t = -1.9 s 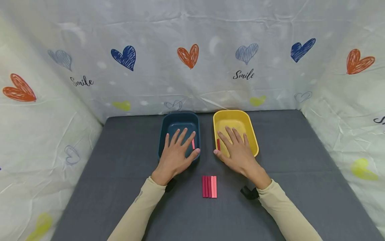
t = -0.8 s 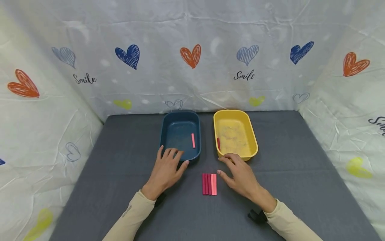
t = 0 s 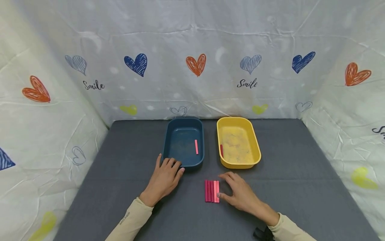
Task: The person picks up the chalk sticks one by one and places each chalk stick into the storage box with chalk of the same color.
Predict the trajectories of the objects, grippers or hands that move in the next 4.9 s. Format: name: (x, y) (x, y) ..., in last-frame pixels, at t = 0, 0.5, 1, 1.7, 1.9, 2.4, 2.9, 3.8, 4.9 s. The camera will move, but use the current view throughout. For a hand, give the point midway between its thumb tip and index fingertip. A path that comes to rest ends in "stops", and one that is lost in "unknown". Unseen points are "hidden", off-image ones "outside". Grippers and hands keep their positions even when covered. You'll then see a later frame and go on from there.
light pink chalk stick: (218, 191) (218, 191) (218, 191) (220, 185) (219, 183) (217, 168) (209, 156) (190, 138) (177, 141)
right hand: (206, 183) (205, 189) (205, 189) (207, 184) (206, 181) (205, 167) (197, 155) (178, 137) (166, 140)

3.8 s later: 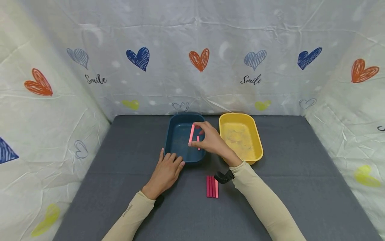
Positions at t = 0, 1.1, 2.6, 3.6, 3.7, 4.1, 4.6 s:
light pink chalk stick: (192, 134) (179, 137) (181, 144) stops
right hand: (180, 133) (168, 136) (168, 136) (179, 143) (181, 145) (190, 153) (198, 164)

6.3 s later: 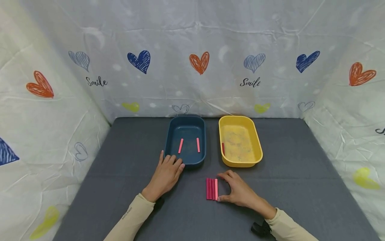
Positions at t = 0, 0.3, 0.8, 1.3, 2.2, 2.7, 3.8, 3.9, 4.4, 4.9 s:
light pink chalk stick: (217, 189) (216, 190) (217, 189) (216, 190) (220, 182) (222, 174) (210, 146) (207, 144) (194, 134) (179, 129)
right hand: (205, 185) (205, 186) (204, 187) (204, 187) (208, 181) (210, 172) (198, 146) (195, 144) (183, 134) (169, 129)

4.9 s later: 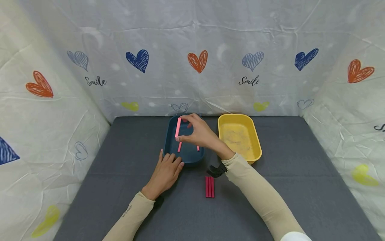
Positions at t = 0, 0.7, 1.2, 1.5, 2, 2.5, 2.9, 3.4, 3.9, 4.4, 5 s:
light pink chalk stick: (178, 128) (176, 128) (176, 134) (176, 137) (176, 141) (177, 142) (172, 144) stops
right hand: (168, 128) (166, 127) (165, 133) (165, 135) (165, 140) (166, 141) (167, 142) (169, 135) (171, 132) (177, 136) (185, 144)

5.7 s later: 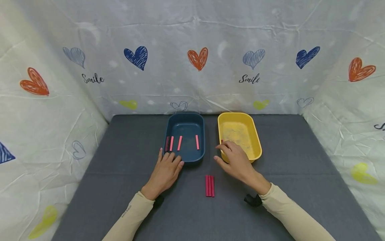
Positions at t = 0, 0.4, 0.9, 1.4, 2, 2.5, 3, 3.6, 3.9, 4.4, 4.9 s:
left hand: (171, 161) (171, 161) (171, 161) (172, 161) (171, 162) (171, 161) (174, 157) (186, 164) (193, 173) (196, 179) (196, 182)
right hand: (204, 152) (212, 156) (224, 158) (230, 158) stops

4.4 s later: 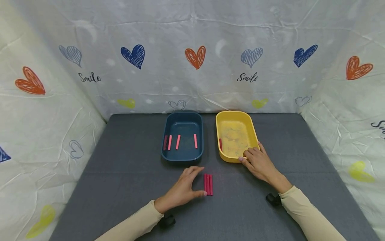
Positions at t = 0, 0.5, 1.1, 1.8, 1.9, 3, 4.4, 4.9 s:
dark magenta chalk stick: (205, 184) (205, 184) (205, 184) (205, 184) (205, 184) (206, 180) (222, 142) (226, 138)
left hand: (194, 179) (194, 181) (194, 182) (194, 182) (194, 181) (195, 178) (210, 142) (214, 138)

